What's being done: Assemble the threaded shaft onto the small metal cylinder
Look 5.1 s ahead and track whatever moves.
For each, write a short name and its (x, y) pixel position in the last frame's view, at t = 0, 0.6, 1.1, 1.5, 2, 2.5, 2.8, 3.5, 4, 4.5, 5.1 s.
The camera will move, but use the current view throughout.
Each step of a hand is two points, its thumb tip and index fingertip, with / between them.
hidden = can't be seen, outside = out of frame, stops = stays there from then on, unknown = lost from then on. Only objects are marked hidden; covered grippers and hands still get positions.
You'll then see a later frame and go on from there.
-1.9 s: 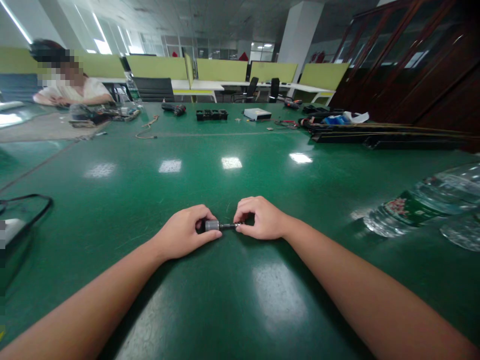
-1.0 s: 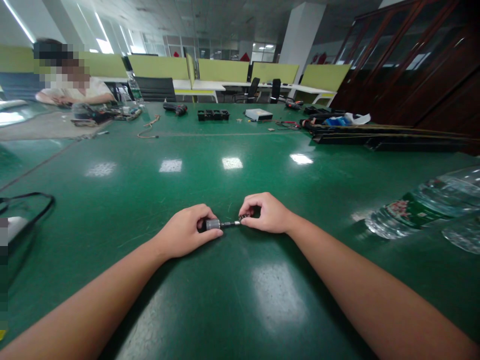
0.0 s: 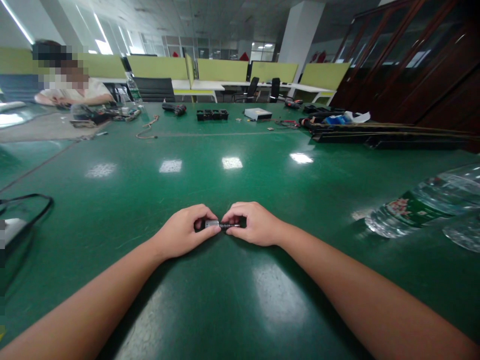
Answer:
right hand: (230, 231)/(224, 227) (228, 233)/(222, 229) (229, 234)/(222, 230) (229, 234)/(224, 231) (228, 234)/(226, 230) (229, 232)/(229, 230) (230, 232)/(230, 229) (230, 232)/(231, 229) stops

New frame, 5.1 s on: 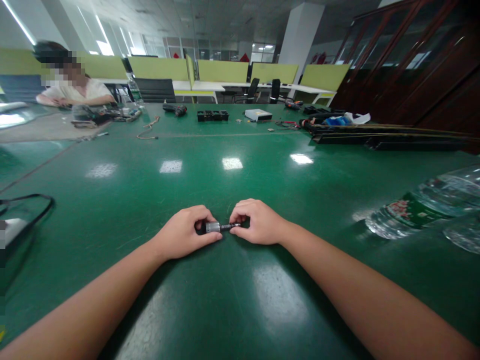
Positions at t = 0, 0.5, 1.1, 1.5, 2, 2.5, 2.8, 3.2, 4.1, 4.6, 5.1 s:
black threaded shaft piece: (241, 223) (242, 221) (244, 218) (247, 214) (247, 216) (239, 223) stops
right hand: (233, 231)/(234, 228) (235, 228)/(234, 225) (237, 224)/(237, 223) (240, 221)/(239, 219) (241, 224)/(240, 221) (232, 232)/(221, 224) (230, 232)/(223, 228) (228, 234)/(222, 229) (230, 234)/(223, 232) (232, 233)/(226, 232) (228, 235)/(228, 232)

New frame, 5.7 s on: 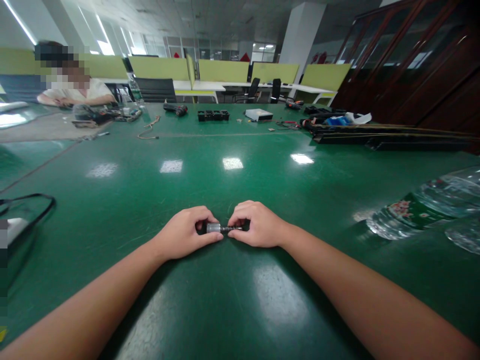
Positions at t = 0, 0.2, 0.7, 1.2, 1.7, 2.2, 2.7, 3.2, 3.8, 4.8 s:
black threaded shaft piece: (239, 226) (239, 226) (241, 225) (243, 225) (251, 215) (247, 218) (241, 224) stops
right hand: (230, 234)/(230, 231) (231, 234)/(231, 231) (233, 233)/(233, 231) (235, 232)/(236, 231) (244, 224)/(244, 222) (239, 228)/(239, 226) (233, 232)/(225, 225) (231, 231)/(224, 228) (229, 234)/(223, 229) (229, 234)/(227, 231)

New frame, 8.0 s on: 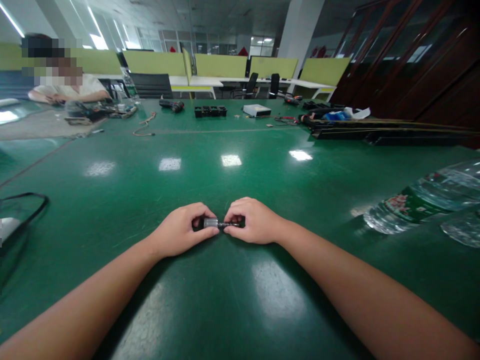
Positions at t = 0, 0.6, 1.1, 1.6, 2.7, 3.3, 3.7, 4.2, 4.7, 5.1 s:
black threaded shaft piece: (235, 223) (235, 222) (235, 223) (236, 224) (246, 216) (238, 221) stops
right hand: (227, 230)/(228, 227) (227, 230)/(228, 228) (227, 230)/(227, 228) (228, 231)/(228, 228) (241, 224)/(240, 223) (232, 228)/(224, 223) (229, 230)/(222, 226) (226, 232)/(220, 226) (226, 233)/(222, 227) (226, 232)/(225, 227)

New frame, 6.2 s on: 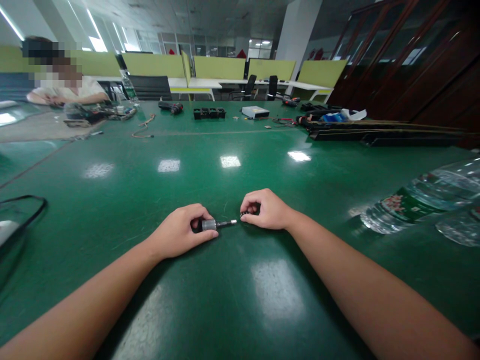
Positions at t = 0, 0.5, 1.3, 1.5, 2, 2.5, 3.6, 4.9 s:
black threaded shaft piece: (251, 210) (244, 215) (233, 224) (232, 224) (233, 223) (234, 224) (239, 222) (238, 220)
right hand: (242, 219)/(243, 218) (234, 225)/(235, 223) (226, 231)/(219, 227) (225, 231)/(217, 227) (227, 232)/(221, 228) (227, 232)/(223, 229) (230, 231)/(229, 227) (229, 229)/(222, 223)

